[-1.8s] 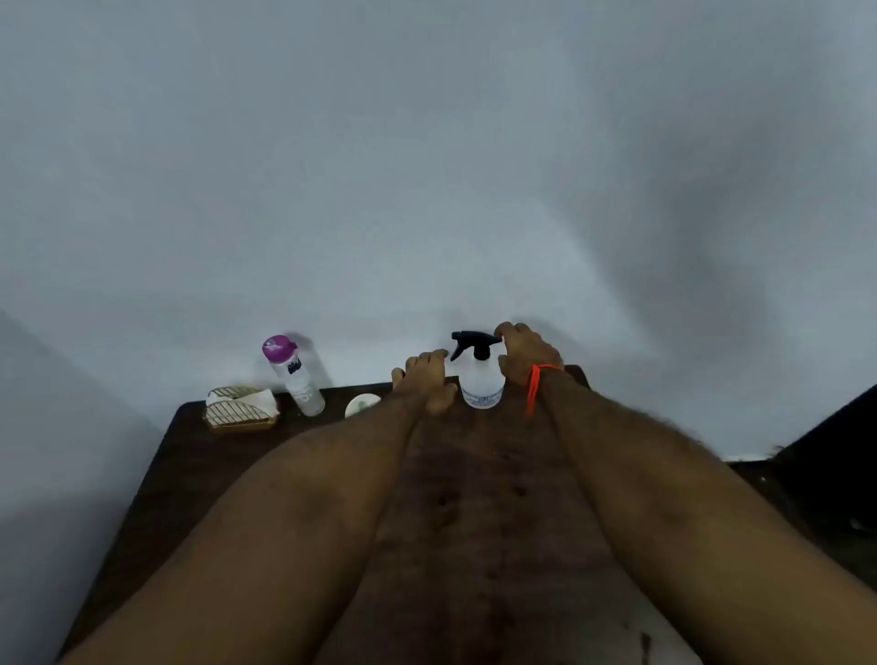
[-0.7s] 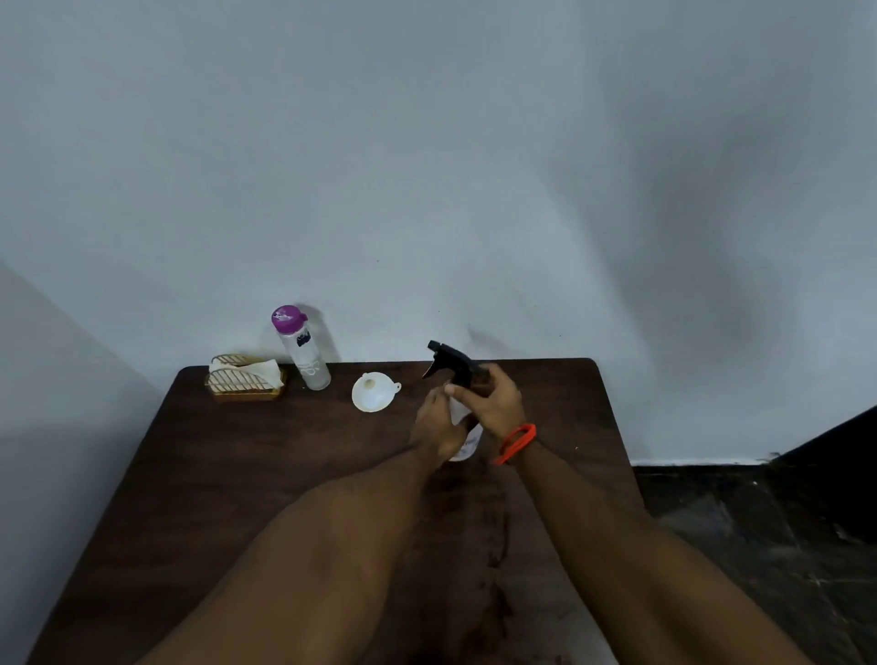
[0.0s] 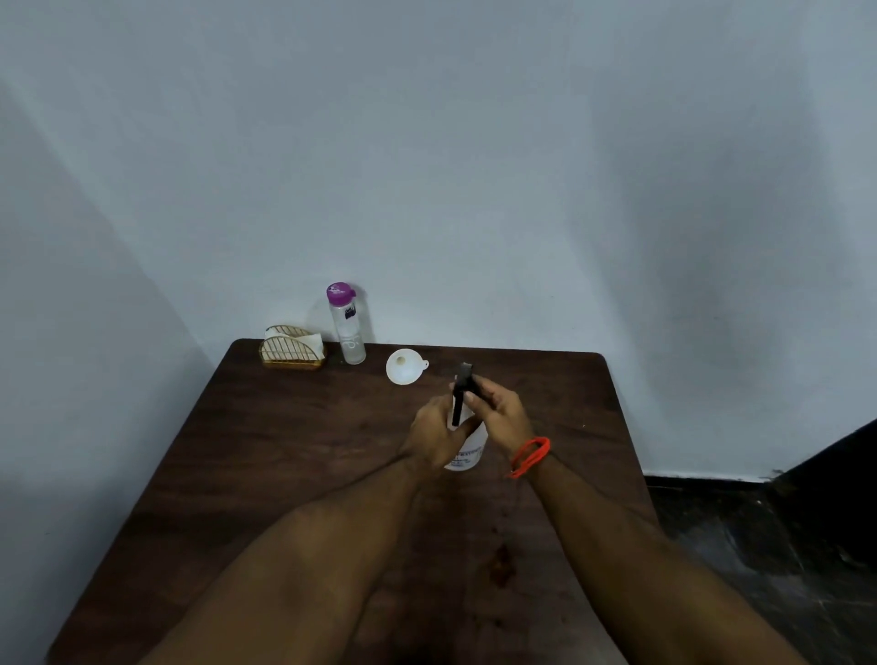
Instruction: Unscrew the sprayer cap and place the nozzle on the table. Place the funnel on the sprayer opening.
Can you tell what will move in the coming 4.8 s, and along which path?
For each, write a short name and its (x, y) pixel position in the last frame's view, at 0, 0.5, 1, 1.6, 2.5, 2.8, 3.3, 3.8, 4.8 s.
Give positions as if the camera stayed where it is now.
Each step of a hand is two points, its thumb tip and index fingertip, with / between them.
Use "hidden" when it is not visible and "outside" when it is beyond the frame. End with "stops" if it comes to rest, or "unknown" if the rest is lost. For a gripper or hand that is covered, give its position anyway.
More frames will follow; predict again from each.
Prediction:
white spray bottle body: (465, 441) (460, 452) (459, 454) (464, 463) (466, 463) (465, 461) (474, 463) (490, 464) (483, 467)
black spray nozzle with tube: (463, 387) (461, 393) (475, 384) (498, 354) (543, 337) (566, 356) (585, 399) (553, 433) (534, 438)
left hand: (477, 415)/(466, 403) (467, 419)/(459, 414) (476, 431)/(460, 421) (482, 444)/(466, 430) (482, 445)/(466, 432) (478, 444)/(463, 433) (487, 449)/(474, 435) (507, 460)/(489, 440) (478, 457)/(445, 404)
right hand: (463, 395)/(462, 379) (455, 410)/(458, 384) (471, 400)/(461, 378) (495, 366)/(488, 348) (539, 348)/(534, 333) (563, 367)/(561, 352) (574, 413)/(570, 422) (547, 441)/(558, 454) (535, 406)/(546, 403)

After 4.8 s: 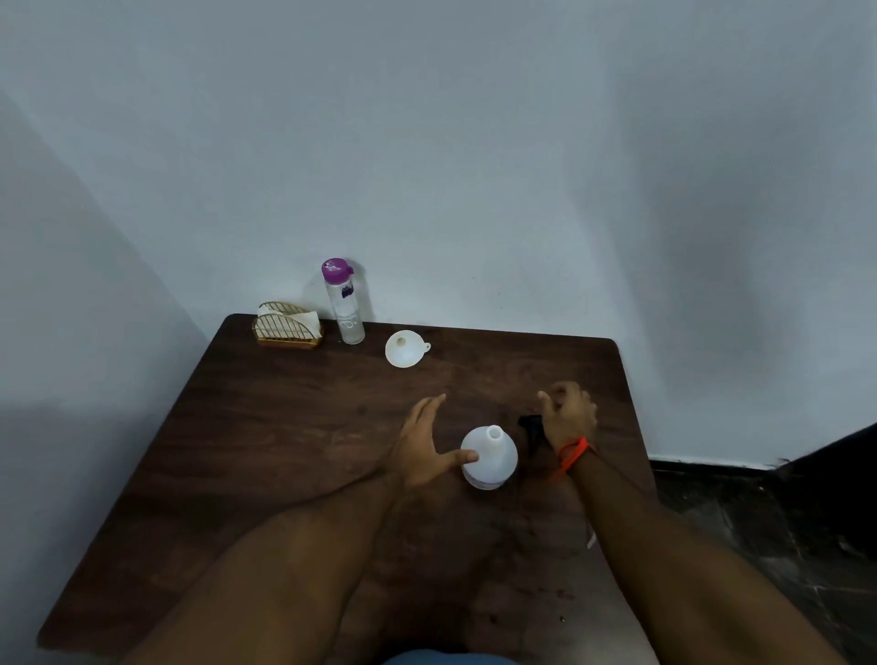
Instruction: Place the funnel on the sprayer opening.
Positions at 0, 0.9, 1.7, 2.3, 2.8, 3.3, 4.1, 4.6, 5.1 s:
white funnel: (404, 348) (404, 348) (405, 347) (446, 339) (515, 355) (510, 401) (485, 405) stops
left hand: (479, 453)/(445, 394) (358, 330)/(342, 308) (390, 346)/(392, 335) (433, 346)/(432, 339) (470, 393)/(483, 381) (500, 451)/(494, 431) (489, 438)/(474, 422) (486, 453)/(471, 418) (398, 404)/(392, 369)
right hand: (540, 397)/(552, 394) (429, 353)/(434, 337) (411, 363)/(412, 349) (465, 327)/(486, 310) (535, 348)/(537, 346) (525, 389)/(527, 391) (504, 401)/(510, 399) (499, 383)/(511, 380) (446, 322)/(453, 311)

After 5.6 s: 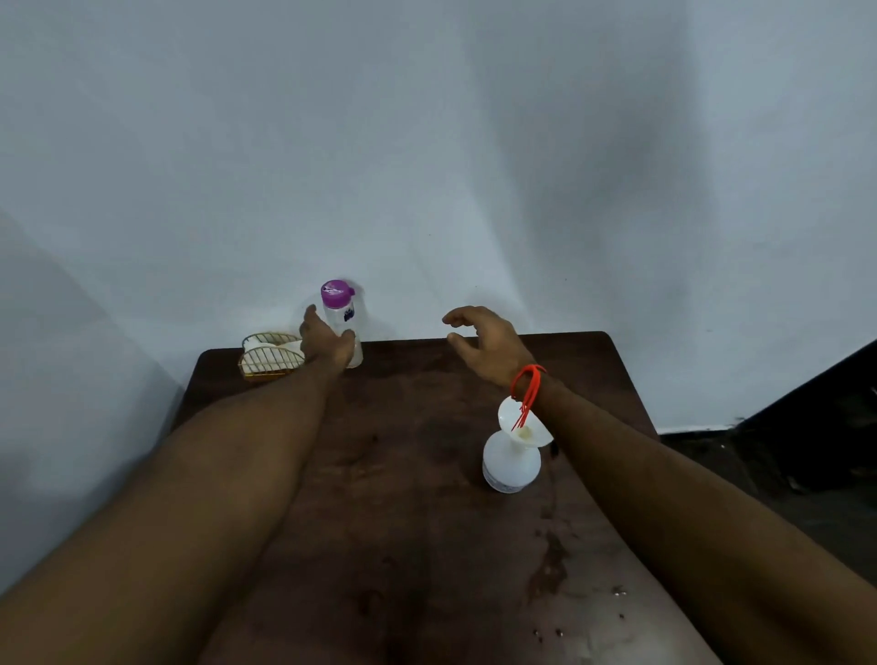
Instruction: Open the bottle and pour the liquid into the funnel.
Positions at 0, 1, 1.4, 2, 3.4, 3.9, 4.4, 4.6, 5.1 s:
clear bottle with purple label: (345, 326) (404, 305) (548, 288) (613, 335) (618, 349) (602, 351) (604, 356) (603, 358) (611, 363)
purple bottle cap: (337, 292) (401, 251) (540, 209) (628, 263) (648, 293) (608, 307) (626, 307) (615, 314) (559, 295)
left hand: (350, 332)/(310, 309) (425, 271)/(395, 244) (571, 225)/(542, 183) (638, 248)/(619, 261) (654, 304)/(634, 238) (627, 276)/(587, 290) (645, 305)/(615, 274) (604, 337)/(624, 301) (561, 272)/(524, 277)
right hand: (453, 337)/(447, 322) (438, 322)/(449, 269) (519, 281)/(533, 246) (595, 334)/(611, 307) (604, 353)/(624, 326) (588, 358)/(608, 333) (592, 358)/(611, 334) (588, 363)/(609, 337) (600, 372)/(618, 354)

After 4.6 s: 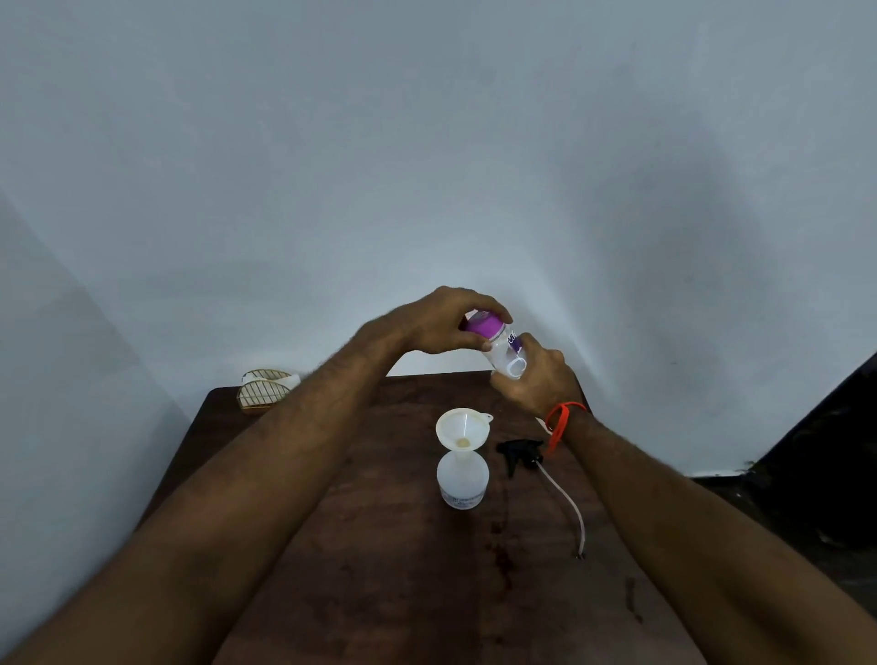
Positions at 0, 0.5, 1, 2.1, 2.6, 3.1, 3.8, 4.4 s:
clear bottle with purple label: (519, 373) (526, 377) (533, 396) (538, 438) (545, 449) (539, 449) (537, 445) (535, 442)
purple bottle cap: (485, 324) (444, 311) (361, 512) (368, 527) stops
left hand: (489, 345)/(506, 317) (449, 295)/(432, 303) (383, 510)/(359, 504) (487, 459)/(439, 417) (472, 453)/(457, 439) stops
right hand: (492, 372)/(512, 351) (501, 378)/(520, 365) (504, 397)/(527, 384) (507, 445)/(514, 407) (516, 459)/(519, 422) (512, 464)/(515, 429) (508, 460)/(513, 428) (508, 458)/(513, 424)

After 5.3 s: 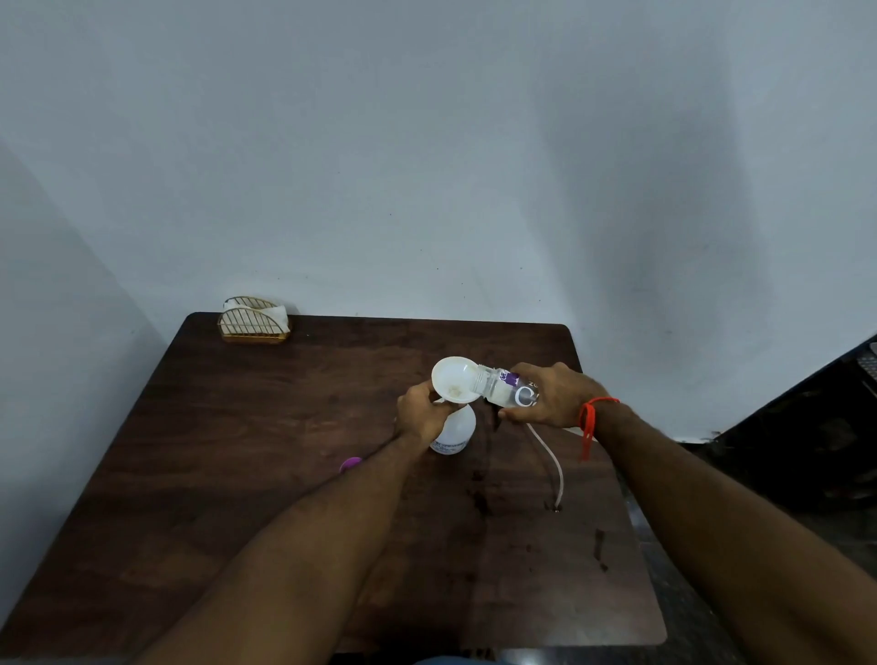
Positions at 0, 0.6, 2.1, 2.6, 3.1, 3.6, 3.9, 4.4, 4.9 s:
right hand: (501, 411)/(510, 379) (502, 411)/(509, 380) (499, 410)/(507, 376) (501, 409)/(508, 373) (498, 403)/(507, 368) (497, 403)/(507, 370) (497, 402)/(503, 365) stops

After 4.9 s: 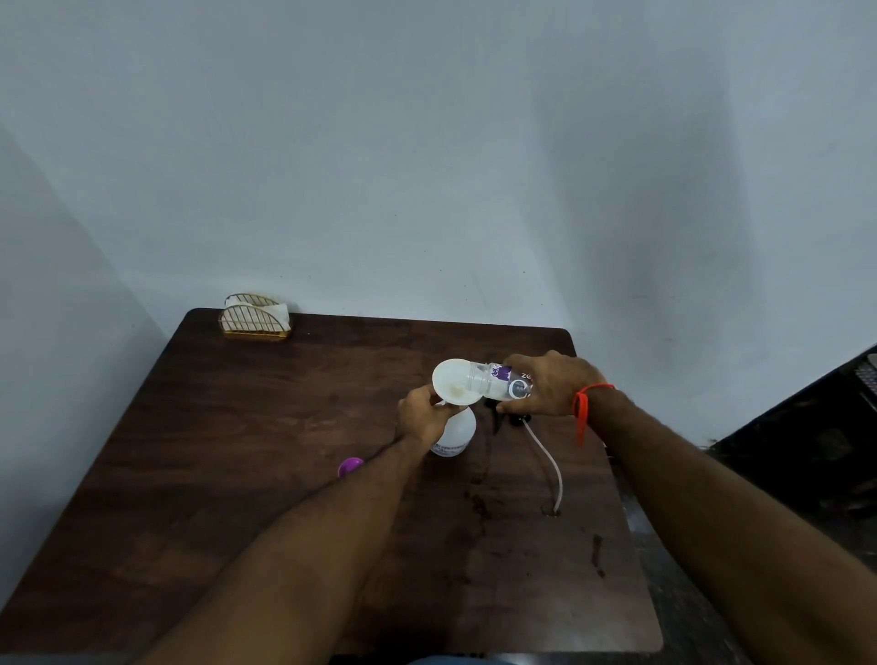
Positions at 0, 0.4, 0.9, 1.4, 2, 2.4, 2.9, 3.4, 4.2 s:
right hand: (497, 405)/(504, 366) (498, 407)/(506, 366) (499, 407)/(506, 366) (494, 400)/(505, 371) (495, 381)/(506, 354) (495, 382)/(505, 354) (480, 382)/(490, 360) (479, 385)/(487, 362) (481, 390)/(486, 368)

